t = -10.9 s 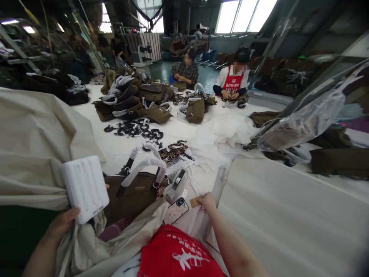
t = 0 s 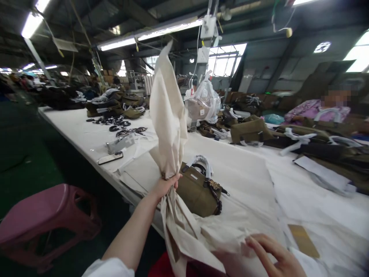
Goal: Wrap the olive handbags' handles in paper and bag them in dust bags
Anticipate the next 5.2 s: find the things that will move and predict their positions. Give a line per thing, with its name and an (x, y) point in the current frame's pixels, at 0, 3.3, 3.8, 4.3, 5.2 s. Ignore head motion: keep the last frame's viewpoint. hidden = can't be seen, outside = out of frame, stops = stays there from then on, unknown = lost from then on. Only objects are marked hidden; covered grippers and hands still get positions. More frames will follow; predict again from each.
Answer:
crumpled beige paper sheet: (170, 169) hidden hidden outside hidden
large beige paper sheet: (239, 185) (239, 185) (239, 185) (188, 180) (189, 178)

